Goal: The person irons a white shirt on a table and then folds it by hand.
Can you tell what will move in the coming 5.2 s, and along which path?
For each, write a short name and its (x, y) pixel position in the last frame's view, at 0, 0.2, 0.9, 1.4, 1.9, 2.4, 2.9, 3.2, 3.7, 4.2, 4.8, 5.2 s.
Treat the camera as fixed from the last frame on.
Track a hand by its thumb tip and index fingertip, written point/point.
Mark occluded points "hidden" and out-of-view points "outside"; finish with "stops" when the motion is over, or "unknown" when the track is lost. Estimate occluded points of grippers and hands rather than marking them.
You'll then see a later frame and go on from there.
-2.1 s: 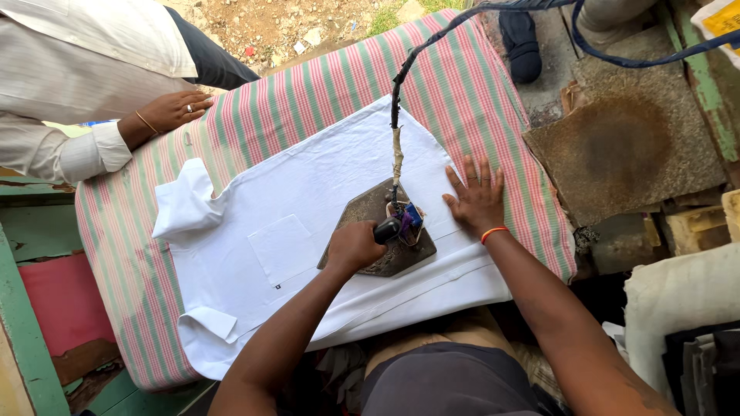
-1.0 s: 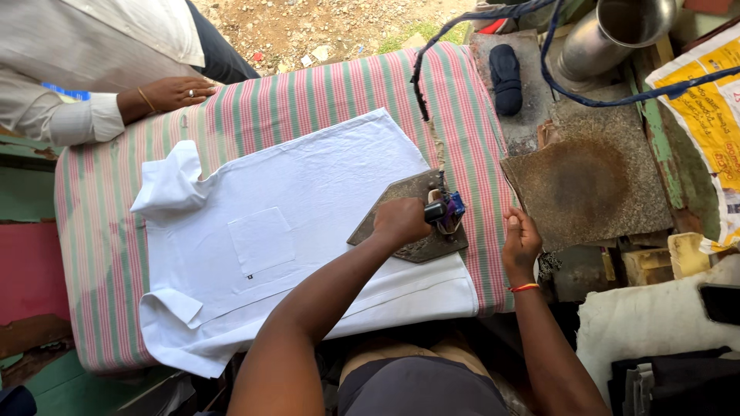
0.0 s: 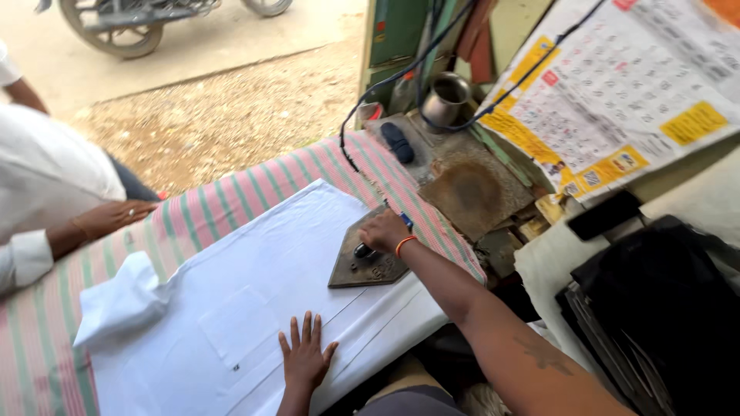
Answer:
heavy metal corded iron: (370, 252) (374, 248) (367, 259) (363, 255) (303, 299) (226, 354) (210, 366) (181, 356) (101, 384) (95, 394) (226, 354) (202, 313)
white shirt: (254, 318) (254, 318) (254, 318) (278, 308) (274, 303) (254, 303) (241, 302) (239, 305) (239, 316) stops
left hand: (336, 343)/(319, 316) (334, 341)/(316, 314) (337, 351)/(307, 335) outside outside outside outside outside (219, 398)/(203, 391) (262, 387)/(225, 380) (200, 414)/(199, 405) (282, 392)/(285, 383)
right hand: (362, 232)/(369, 237) (364, 226)/(372, 232) (362, 265)/(368, 244) (363, 259)/(358, 240) (300, 303)/(300, 283) (222, 359)/(224, 339) (212, 374)/(211, 352) (170, 361)/(181, 335) (78, 387)/(83, 364) (85, 395)/(36, 382) (231, 355)/(202, 337) (191, 292)/(202, 260)

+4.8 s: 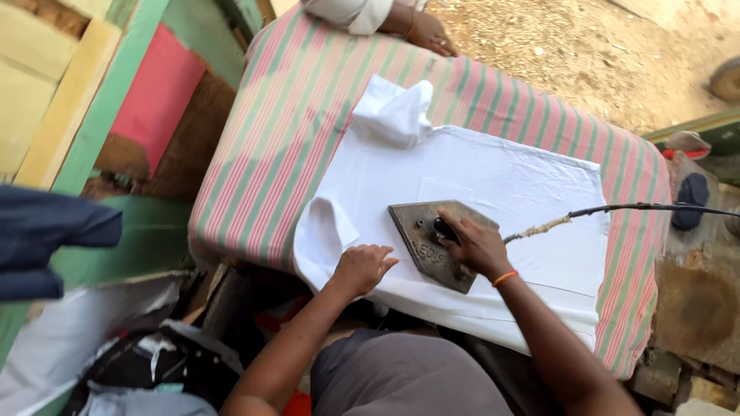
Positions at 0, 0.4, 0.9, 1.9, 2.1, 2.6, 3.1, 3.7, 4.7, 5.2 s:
heavy metal corded iron: (442, 242) (446, 194) (469, 141) (467, 141) (463, 160) (441, 223) (440, 234) (489, 141) (485, 244) (487, 236)
left hand: (397, 261)/(391, 250) (448, 306)/(444, 298) (453, 283)/(453, 266) (472, 309)/(463, 271) (469, 310)/(463, 273) (432, 313)/(426, 305) (404, 296)/(399, 296) (446, 328)/(433, 329) (446, 342)/(434, 336) (439, 313)/(431, 310)
right hand: (443, 246)/(439, 212) (463, 175)/(485, 159) (485, 113)/(509, 100) (488, 101)/(486, 84) (482, 125)/(480, 107) (448, 209)/(466, 178) (447, 223)/(466, 199) (495, 124)/(511, 91) (492, 233)/(516, 203) (499, 230)/(519, 205)

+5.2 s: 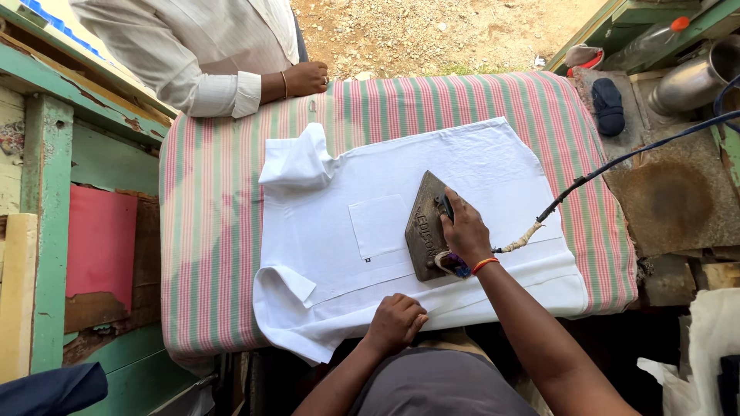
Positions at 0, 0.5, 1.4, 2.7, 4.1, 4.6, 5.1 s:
heavy metal corded iron: (437, 229) (437, 159) (445, 167) (460, 159) (486, 228) (484, 185) (503, 140)
left hand: (427, 320)/(421, 320) (411, 233)/(388, 210) (415, 236)/(393, 211) (423, 242)/(411, 225) (435, 253)/(424, 234) (424, 217)/(399, 193) (427, 218)/(401, 195)
right hand: (444, 218)/(449, 188) (438, 143)/(441, 112) (446, 142)/(445, 116) (462, 140)/(471, 111) (492, 209)/(509, 182) (494, 171)/(508, 151) (508, 127)/(516, 115)

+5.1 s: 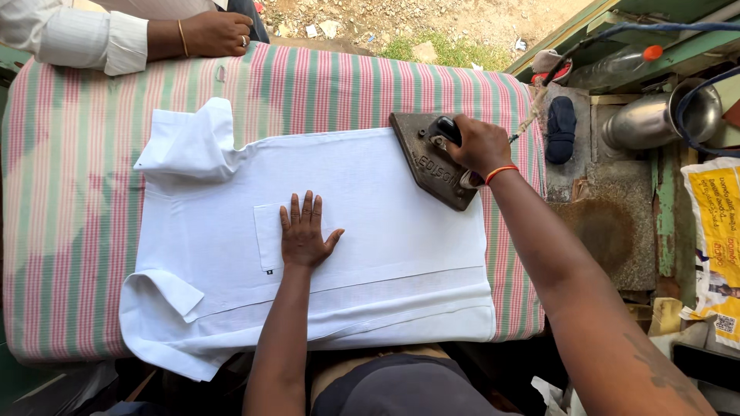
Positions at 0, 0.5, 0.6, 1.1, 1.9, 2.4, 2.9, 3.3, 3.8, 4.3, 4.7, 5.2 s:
heavy metal corded iron: (441, 157) (452, 138) (454, 137) (430, 138) (283, 168) (273, 185) (219, 236) (169, 241) (156, 250) (276, 276) (285, 266) (203, 304)
white shirt: (314, 240) (314, 240) (314, 240) (314, 240) (314, 240) (314, 240) (314, 240) (314, 240) (314, 240) (314, 240) (314, 240) (297, 239)
left hand: (342, 231)/(316, 198) (340, 229)/(321, 198) (338, 230)/(321, 200) (344, 231)/(320, 202) (314, 290)/(284, 268) (291, 308)/(266, 283) (255, 303)/(220, 296) (243, 308)/(215, 298) (229, 309)/(209, 309) (218, 313)/(204, 310) (206, 312)/(202, 306) (157, 332)/(158, 338)
right hand: (449, 143)/(460, 130) (466, 118)/(466, 112) (468, 119)/(468, 114) (443, 120)/(447, 110) (284, 151)/(285, 143) (277, 168)/(270, 157) (215, 236)/(216, 215) (155, 233)/(157, 211) (155, 241)/(107, 211) (285, 270)/(260, 246) (282, 275)/(284, 254) (197, 306)/(193, 295)

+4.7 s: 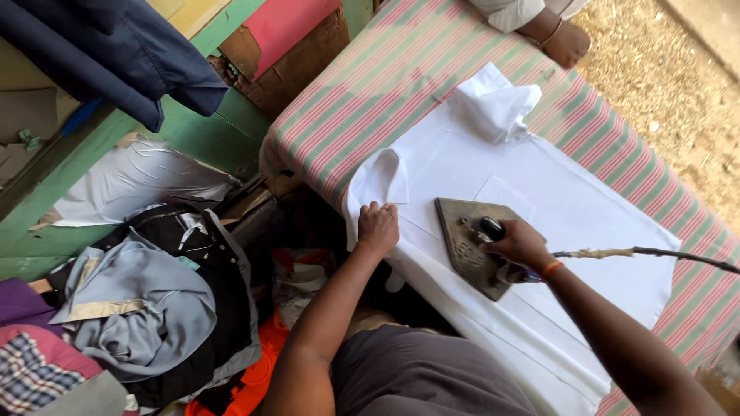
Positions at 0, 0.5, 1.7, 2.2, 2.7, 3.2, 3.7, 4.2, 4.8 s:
heavy metal corded iron: (482, 244) (415, 213) (480, 280) (533, 314) (589, 366) (542, 308) (480, 242) (504, 207) (528, 164)
white shirt: (506, 229) (496, 236) (471, 247) stops
left hand: (388, 219)/(387, 213) (373, 200)/(364, 204) (503, 288)/(504, 281) (569, 338)/(571, 328) outside (469, 340)/(484, 304) (446, 266)/(435, 248) (481, 279)/(465, 272) (463, 321)/(474, 285)
right hand: (478, 248)/(486, 236) (414, 210)/(418, 202) (590, 355)/(617, 350) (607, 374)/(633, 369) (633, 379)/(649, 365) (566, 308)/(580, 310) (500, 234)/(510, 234) (530, 188)/(540, 193) (561, 137)/(588, 121)

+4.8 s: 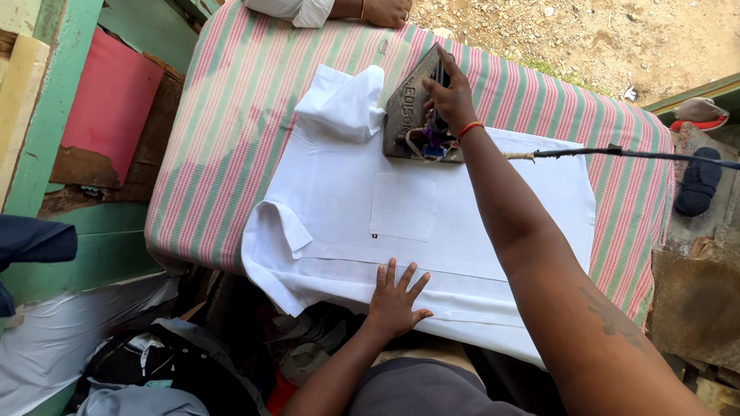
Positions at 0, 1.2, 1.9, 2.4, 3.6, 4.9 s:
heavy metal corded iron: (424, 111) (566, 178) (586, 175) stops
left hand: (434, 315)/(428, 273) (263, 313)/(259, 277) (304, 258)/(294, 217) (299, 235)/(295, 228) (417, 277)/(425, 264) (492, 313)/(496, 278)
right hand: (427, 81)/(444, 47) (610, 167)/(588, 137) (512, 262)/(505, 257) (453, 331)/(464, 303) (539, 301)/(543, 296) (620, 162)/(629, 141)

